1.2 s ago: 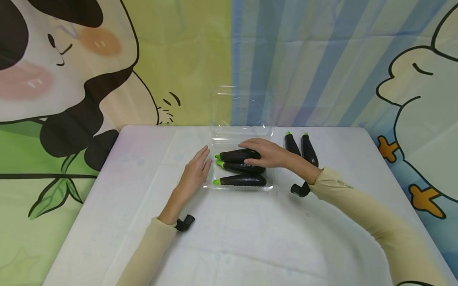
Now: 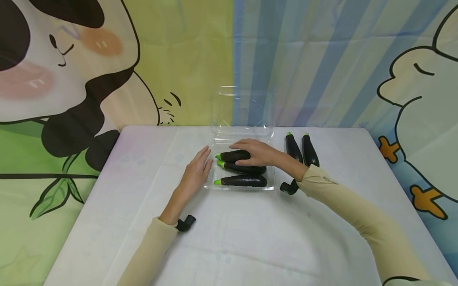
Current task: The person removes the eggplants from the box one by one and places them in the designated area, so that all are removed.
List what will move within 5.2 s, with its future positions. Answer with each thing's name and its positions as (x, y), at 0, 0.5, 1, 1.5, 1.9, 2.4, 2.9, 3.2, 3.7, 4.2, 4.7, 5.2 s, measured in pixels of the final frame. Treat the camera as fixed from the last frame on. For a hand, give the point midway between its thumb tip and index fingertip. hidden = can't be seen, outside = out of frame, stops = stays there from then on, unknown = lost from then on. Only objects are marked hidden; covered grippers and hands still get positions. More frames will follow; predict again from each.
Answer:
dark purple eggplant: (240, 156) (240, 157) (241, 153) (256, 151) (272, 149) (292, 149) (309, 146) (320, 146) (330, 144) (327, 147) (326, 149) (325, 150)
right hand: (231, 156) (233, 159) (238, 154) (254, 153) (271, 149) (292, 150) (309, 147) (321, 145) (331, 145) (329, 146) stops

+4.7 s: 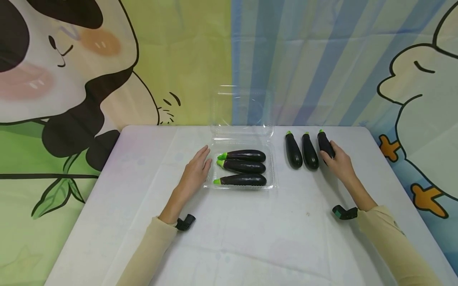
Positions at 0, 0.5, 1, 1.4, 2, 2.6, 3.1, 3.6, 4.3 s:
right hand: (327, 145) (327, 146) (328, 147) (327, 148) (328, 145) (297, 135) (269, 153) (250, 171) (237, 175)

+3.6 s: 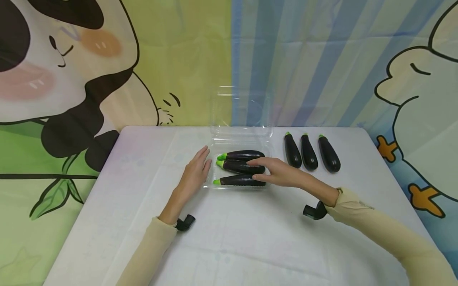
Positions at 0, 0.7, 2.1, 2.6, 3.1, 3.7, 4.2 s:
dark purple eggplant: (241, 180) (240, 181) (240, 181) (239, 179) (240, 167) (250, 165) (262, 161)
right hand: (249, 171) (237, 175) (233, 181) (233, 179) (237, 169) (249, 167) (261, 164)

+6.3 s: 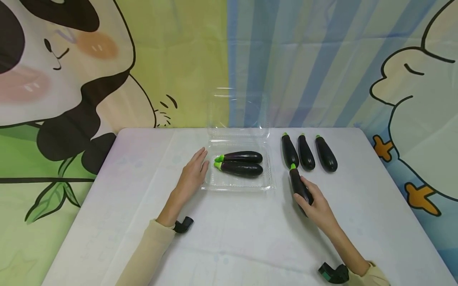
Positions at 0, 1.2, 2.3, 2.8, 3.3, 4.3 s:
dark purple eggplant: (301, 188) (299, 195) (303, 195) (306, 199) stops
right hand: (297, 187) (295, 193) (298, 190) (298, 183) (273, 184) (241, 169)

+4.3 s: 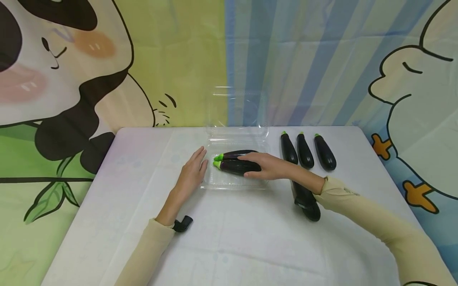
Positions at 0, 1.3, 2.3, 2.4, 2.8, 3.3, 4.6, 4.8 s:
dark purple eggplant: (238, 166) (238, 167) (240, 160) (243, 161) (258, 163) (277, 166) (321, 185) (322, 187)
right hand: (240, 168) (233, 167) (237, 161) (240, 161) (257, 163) (278, 166) (320, 183) (321, 186)

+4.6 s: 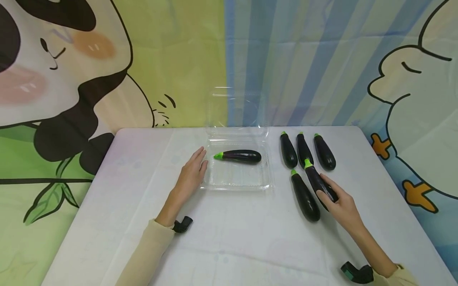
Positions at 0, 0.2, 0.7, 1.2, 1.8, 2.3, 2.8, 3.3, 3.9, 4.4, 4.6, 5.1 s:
dark purple eggplant: (321, 185) (322, 187) (321, 194) (320, 193) (320, 193) (320, 193) (321, 192) (323, 192) (325, 198) stops
right hand: (319, 183) (321, 186) (321, 192) (319, 191) (319, 189) (319, 189) (319, 189) (322, 187) (299, 181) (264, 175) (255, 167) (242, 160)

